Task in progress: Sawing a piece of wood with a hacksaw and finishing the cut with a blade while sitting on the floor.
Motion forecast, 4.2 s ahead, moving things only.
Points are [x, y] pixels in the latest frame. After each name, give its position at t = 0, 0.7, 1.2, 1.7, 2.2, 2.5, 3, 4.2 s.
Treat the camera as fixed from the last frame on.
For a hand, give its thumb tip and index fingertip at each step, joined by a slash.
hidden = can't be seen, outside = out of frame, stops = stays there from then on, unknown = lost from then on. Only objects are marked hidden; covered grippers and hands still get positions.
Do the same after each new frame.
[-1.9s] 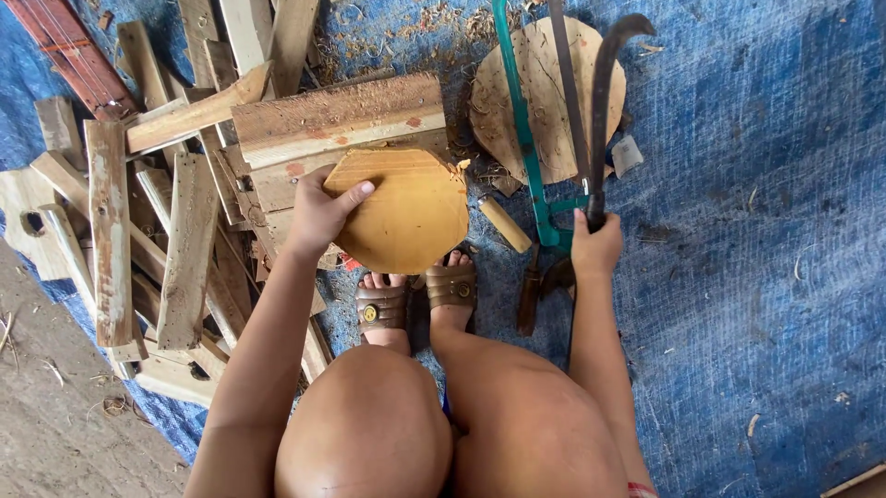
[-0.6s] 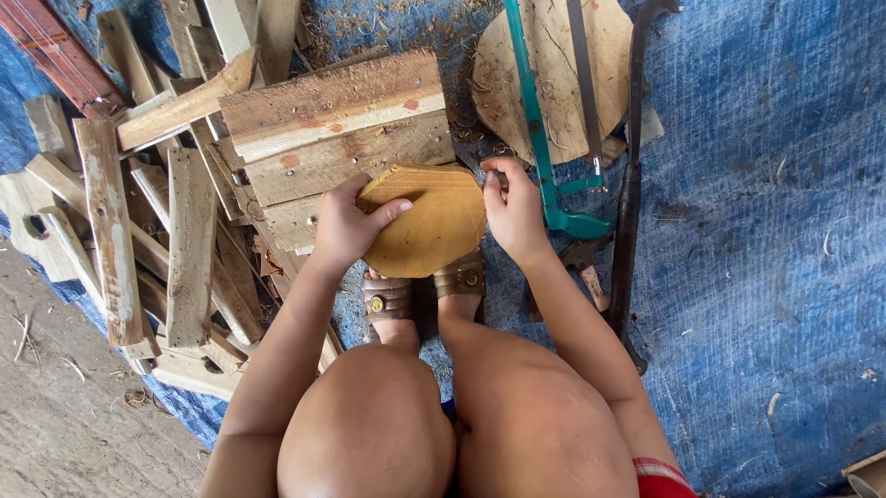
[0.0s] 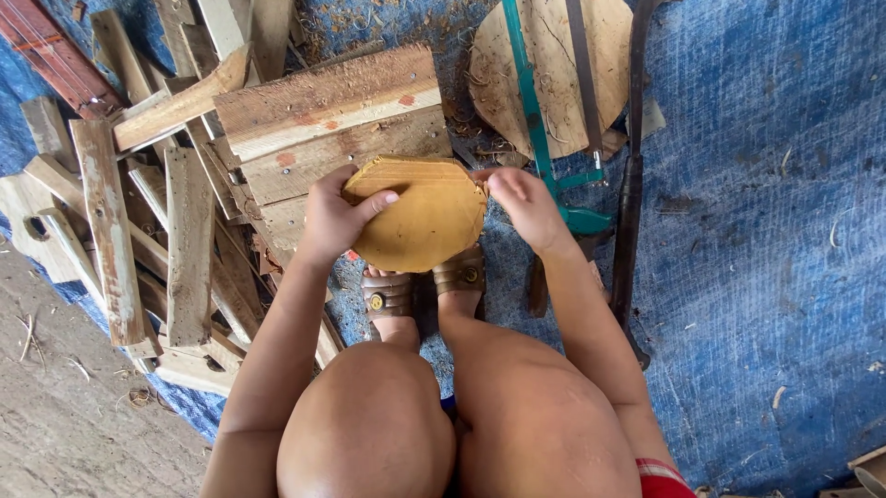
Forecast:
yellow octagonal wood piece: [415, 213] [418, 215] [424, 221] [421, 223] [415, 212] [413, 178] [404, 162] [402, 168]
green hacksaw: [532, 113] [532, 113] [532, 113] [532, 113] [532, 113] [532, 113] [532, 113] [486, 129]
left hand: [405, 191]/[375, 190] [401, 188]/[375, 184] [406, 200]/[381, 192] [407, 195]/[380, 192] [402, 181]/[380, 178] [397, 131]/[374, 117] [446, 222]/[433, 133] [454, 203]/[415, 126]
right hand: [494, 178]/[492, 190] [486, 178]/[479, 176] [490, 181]/[484, 186] [479, 187]/[477, 173] [483, 190]/[482, 190] [470, 190]/[470, 188] [511, 183]/[520, 189] [513, 233]/[513, 259]

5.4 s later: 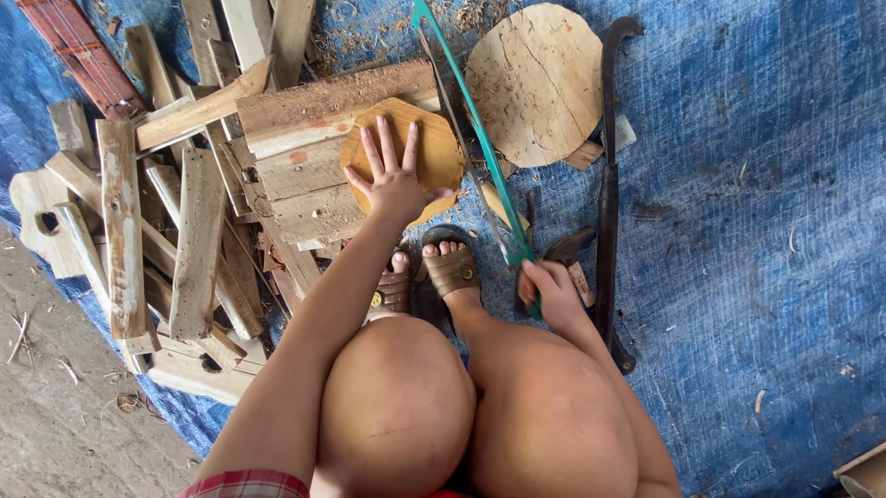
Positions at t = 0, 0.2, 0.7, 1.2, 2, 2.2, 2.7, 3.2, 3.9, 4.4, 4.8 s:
green hacksaw: [482, 141] [492, 151] [486, 148] [475, 103] [473, 118] [471, 109] [484, 153] [479, 132] [477, 111] [480, 132] [476, 110]
right hand: [524, 260]/[529, 294] [539, 269]/[544, 303] [520, 277]/[522, 310] [493, 186]/[494, 222] [497, 202]/[507, 241] [492, 185]/[501, 218] [523, 263]/[532, 300] [494, 222]/[509, 261] [496, 200]/[502, 236] [510, 236]/[512, 277] [487, 201]/[490, 237]

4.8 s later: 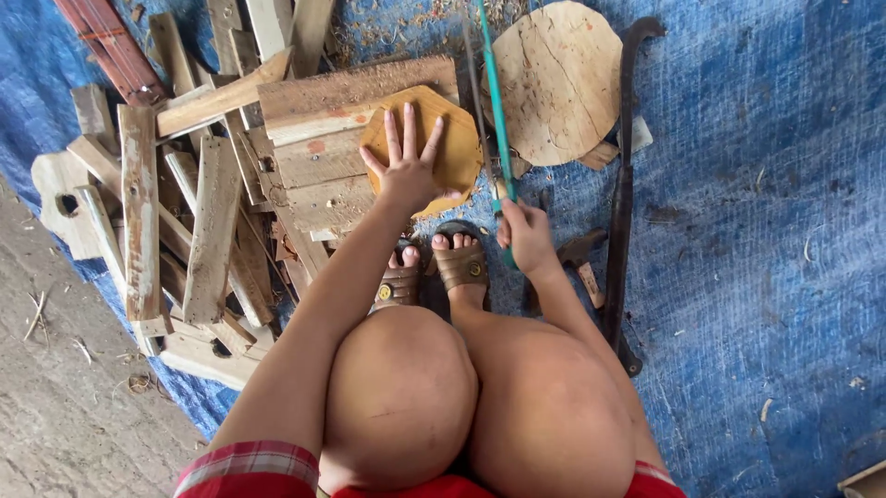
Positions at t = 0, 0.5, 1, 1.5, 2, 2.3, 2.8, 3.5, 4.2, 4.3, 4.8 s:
green hacksaw: [497, 108] [502, 128] [506, 137] [499, 106] [518, 111] [506, 138] [508, 111] [511, 148] [508, 169] [515, 165] [513, 160]
left hand: [464, 194]/[442, 118] [460, 196]/[441, 119] [461, 175]/[436, 117] [460, 203]/[440, 120] stops
right hand: [502, 199]/[504, 235] [523, 238]/[524, 279] [523, 249]/[523, 286] [510, 194]/[515, 236] [513, 208]/[512, 238] [514, 253]/[514, 289] [520, 210]/[521, 246] [535, 264]/[542, 304] [543, 296]/[547, 326] [544, 289]/[547, 323] [544, 282]/[550, 317]

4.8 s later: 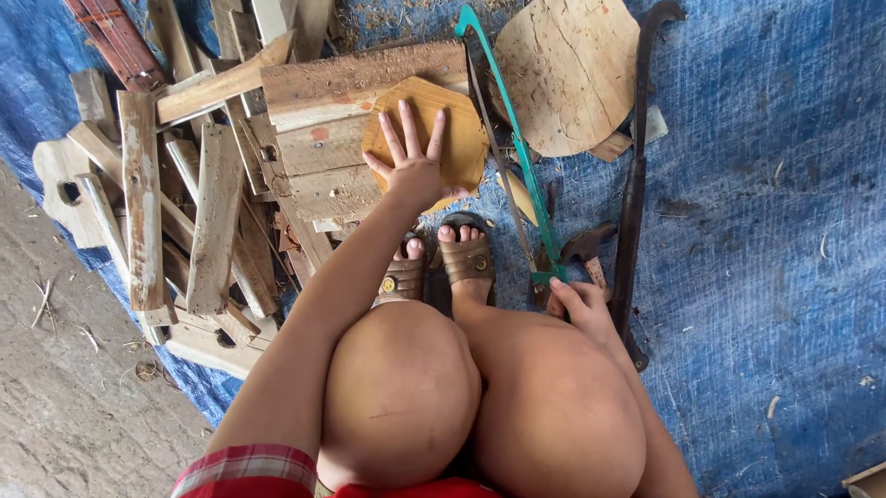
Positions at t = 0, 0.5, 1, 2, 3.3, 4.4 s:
green hacksaw: [522, 152] [518, 148] [519, 139] [520, 108] [502, 141] [522, 155]
left hand: [469, 195]/[442, 110] [470, 195]/[441, 109] [470, 181]/[438, 99] [471, 181]/[439, 101] [470, 180]/[439, 99] [445, 163]/[452, 91]
right hand: [551, 279]/[556, 315] [540, 280]/[549, 315] [535, 275]/[535, 299] [545, 215]/[541, 245] [542, 264]/[544, 299] [551, 288]/[557, 324]

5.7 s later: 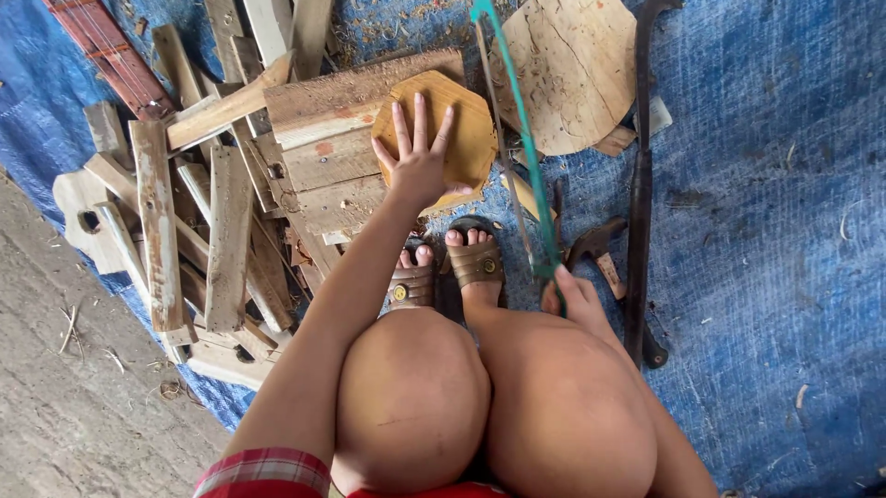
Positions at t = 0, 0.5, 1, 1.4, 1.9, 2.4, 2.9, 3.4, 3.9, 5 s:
green hacksaw: [527, 141] [528, 111] [518, 135] [512, 115] [532, 166] [504, 85] [531, 141] [508, 101] [520, 124] [506, 94]
left hand: [472, 191]/[452, 108] [472, 192]/[451, 107] [465, 177]/[449, 99] [473, 184]/[449, 100] [476, 177]/[446, 97] [476, 179]/[444, 97] [475, 186]/[447, 100] [473, 184]/[449, 102] [470, 188]/[451, 108] [471, 164]/[442, 108]
right hand: [556, 264]/[551, 312] [559, 200]/[556, 248] [560, 263]/[563, 308] [542, 216]/[546, 262] [579, 298]/[592, 335] [528, 166]/[526, 206] [579, 255]/[581, 310] [538, 200]/[539, 246] [553, 224]/[555, 275] [546, 191]/[550, 237]

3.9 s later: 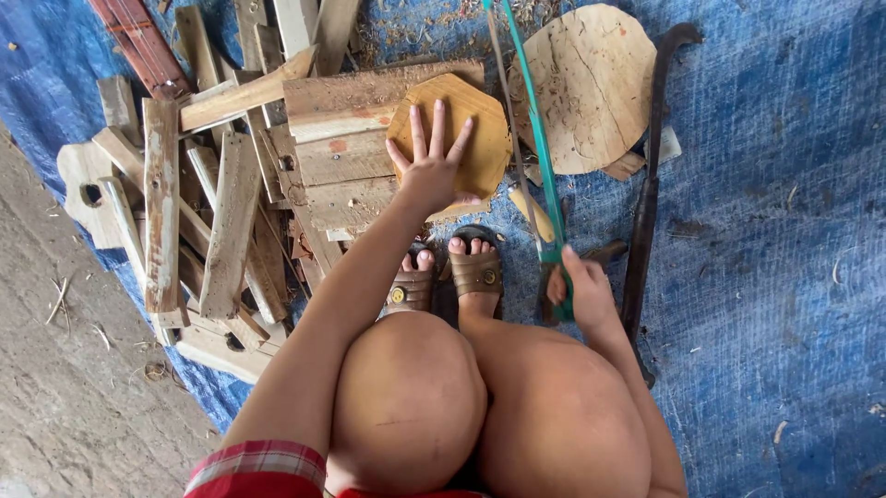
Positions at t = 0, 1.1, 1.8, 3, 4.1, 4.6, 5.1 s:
green hacksaw: [540, 144] [528, 113] [545, 164] [512, 98] [527, 164] [529, 65] [535, 177]
left hand: [482, 201]/[471, 120] [486, 177]/[463, 119] [486, 166]/[460, 109] [488, 176]/[467, 109] stops
right hand: [562, 245]/[559, 296] [558, 212]/[557, 258] [595, 285]/[595, 338] [533, 198]/[535, 245] [549, 285]/[545, 319] [548, 185]/[536, 217] [566, 302]/[560, 338]

